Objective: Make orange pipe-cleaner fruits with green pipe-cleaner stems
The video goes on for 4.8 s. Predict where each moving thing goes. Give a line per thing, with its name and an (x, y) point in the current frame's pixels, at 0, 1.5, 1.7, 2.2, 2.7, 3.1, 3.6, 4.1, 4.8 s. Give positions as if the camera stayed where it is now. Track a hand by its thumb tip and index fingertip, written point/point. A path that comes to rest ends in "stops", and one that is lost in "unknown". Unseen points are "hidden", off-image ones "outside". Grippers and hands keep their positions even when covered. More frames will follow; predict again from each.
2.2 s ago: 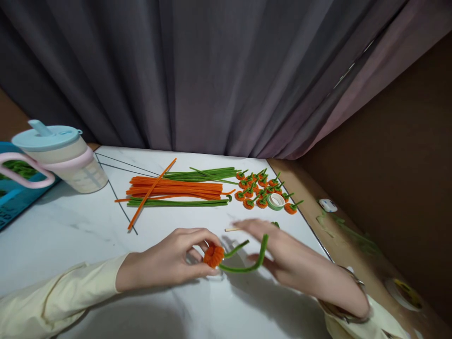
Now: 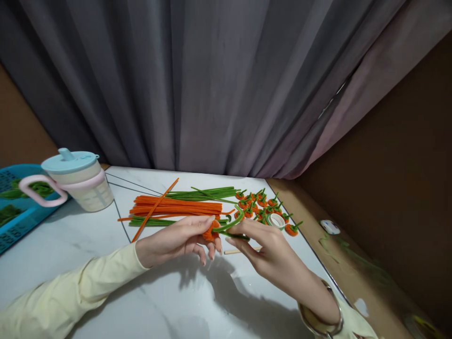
orange pipe-cleaner fruit with green stem: (211, 231) (206, 254) (208, 254) (206, 248) (204, 252) (203, 250) (207, 254) (206, 257) (206, 261)
left hand: (218, 218)/(221, 239) (219, 234)/(209, 257) (220, 232)/(210, 265) (218, 238)/(206, 251) (220, 239)/(203, 254) (216, 245)/(201, 255) (223, 233)/(210, 256) (217, 230)/(207, 251) (221, 236)/(201, 263)
right hand: (231, 237)/(226, 241) (225, 248)/(214, 256) (222, 248)/(213, 257) (220, 242)/(214, 240) (225, 256)/(215, 259) (219, 245)/(214, 250) (232, 277)/(220, 269) (224, 269)/(216, 260) (218, 283)/(211, 267)

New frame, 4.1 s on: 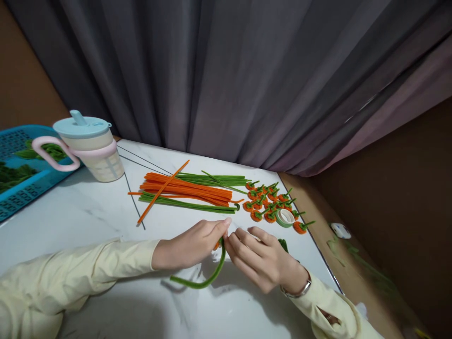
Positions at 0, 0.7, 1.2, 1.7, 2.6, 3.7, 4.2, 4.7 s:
orange pipe-cleaner fruit with green stem: (218, 244) (216, 247) (216, 248) (219, 247) (227, 240) (232, 229) (233, 233) (231, 230)
left hand: (232, 218)/(219, 238) (234, 225)/(212, 249) (232, 229)/(211, 248) (230, 230)/(220, 254) (228, 233)/(233, 240) (231, 226)/(238, 234) (233, 231)/(231, 245) (237, 220)/(228, 240)
right hand: (237, 260)/(227, 248) (229, 272)/(221, 254) (227, 273)/(221, 258) (228, 263)/(219, 255) (230, 225)/(236, 255) (240, 219)/(250, 257) (240, 218)/(268, 244) (267, 198)/(247, 216)

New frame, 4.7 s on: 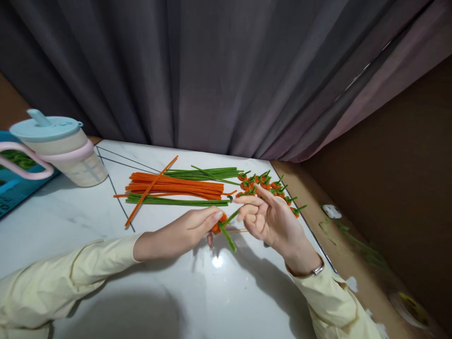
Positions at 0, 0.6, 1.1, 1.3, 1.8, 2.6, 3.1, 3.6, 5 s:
orange pipe-cleaner fruit with green stem: (220, 223) (218, 227) (222, 222) (223, 218) (221, 212) (225, 216) (224, 218) (211, 234) (213, 242)
left hand: (225, 213)/(217, 234) (226, 217)/(218, 238) (233, 229)/(228, 230) (232, 233)/(227, 227) (228, 217)/(225, 206) (220, 215)/(223, 222) (223, 211)/(228, 212) (212, 228)/(210, 230) (210, 243)/(205, 255)
right hand: (256, 187)/(235, 208) (250, 210)/(228, 201) (232, 228)/(217, 215) (236, 220)/(224, 208) (244, 215)/(240, 214) (225, 215)/(227, 228) (227, 220)/(228, 231) (217, 238)/(213, 245) (216, 242)/(216, 258)

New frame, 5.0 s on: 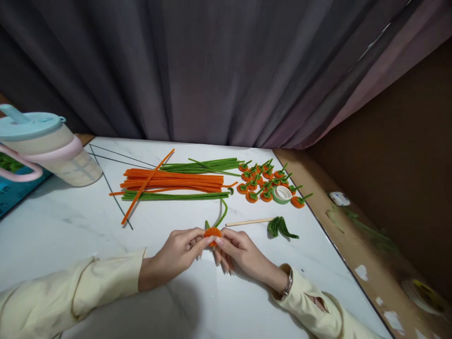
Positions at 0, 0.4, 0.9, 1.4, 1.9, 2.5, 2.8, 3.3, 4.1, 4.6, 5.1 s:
left hand: (210, 238)/(206, 250) (216, 242)/(202, 254) (214, 239)/(207, 247) (214, 241)/(207, 249) (214, 237)/(207, 246) (213, 234)/(206, 248) (214, 240)/(206, 252) (214, 241)/(211, 249) (213, 237)/(212, 244) (214, 239)/(211, 245) (209, 243)/(211, 237)
right hand: (216, 237)/(217, 253) (216, 241)/(219, 256) (216, 241)/(220, 258) (216, 242)/(219, 257) (215, 246)/(217, 250) (226, 248)/(220, 238) (227, 249)/(220, 239) (224, 250)/(219, 243) (226, 246)/(217, 241) (228, 249)/(216, 240) (233, 241)/(225, 240)

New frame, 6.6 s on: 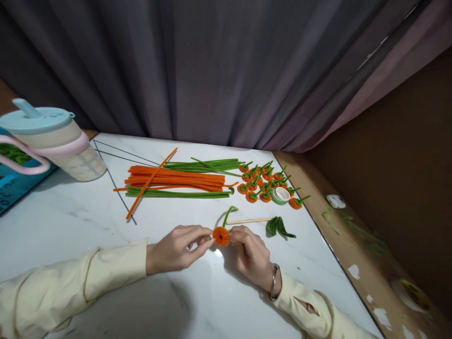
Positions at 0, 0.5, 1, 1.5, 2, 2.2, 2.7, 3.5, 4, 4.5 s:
orange pipe-cleaner fruit with green stem: (221, 236) (217, 245) (214, 241) (210, 238) (209, 239) (211, 245) (210, 249) (209, 244) (210, 252) (211, 252)
left hand: (208, 241)/(216, 236) (221, 243)/(219, 241) (218, 245)/(217, 236) (217, 237)/(219, 229) (218, 244)/(217, 246) (219, 251)/(218, 252) (217, 256)/(221, 252) (215, 251)/(216, 245) (210, 258)/(213, 251) (215, 265)/(216, 247)
right hand: (238, 241)/(227, 241) (226, 260)/(219, 255) (238, 230)/(238, 216) (233, 234)/(228, 234) (223, 228)/(220, 233) (211, 242)/(217, 232) (214, 235)/(217, 239) (216, 223)/(236, 247) (224, 232)/(240, 253) (225, 230)/(246, 256)

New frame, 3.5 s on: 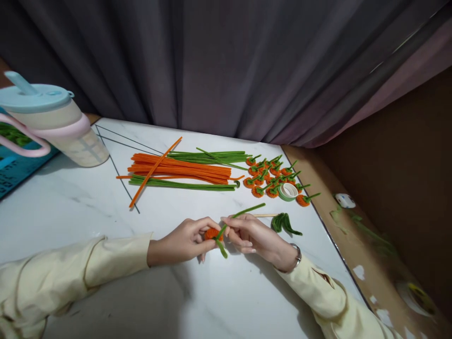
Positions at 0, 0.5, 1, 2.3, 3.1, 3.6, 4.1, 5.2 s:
orange pipe-cleaner fruit with green stem: (213, 237) (214, 245) (216, 245) (218, 232) (194, 195) (202, 210) (202, 217) (206, 228)
thin wooden stick: (260, 216) (260, 216) (260, 216) (254, 217) (257, 255) (268, 294) (271, 288) (287, 329)
left hand: (219, 244)/(220, 239) (214, 251)/(217, 244) (219, 259)/(220, 241) (220, 241)/(222, 228) (207, 204)/(203, 189) (218, 219)/(211, 210) (213, 228)/(209, 216) (216, 242)/(221, 231)
right hand: (223, 217)/(242, 242) (230, 226)/(246, 248) (231, 224)/(251, 252) (257, 214)/(251, 217) (223, 221)/(205, 193) (213, 225)/(215, 245) (215, 237)/(220, 254) (226, 250)/(242, 277)

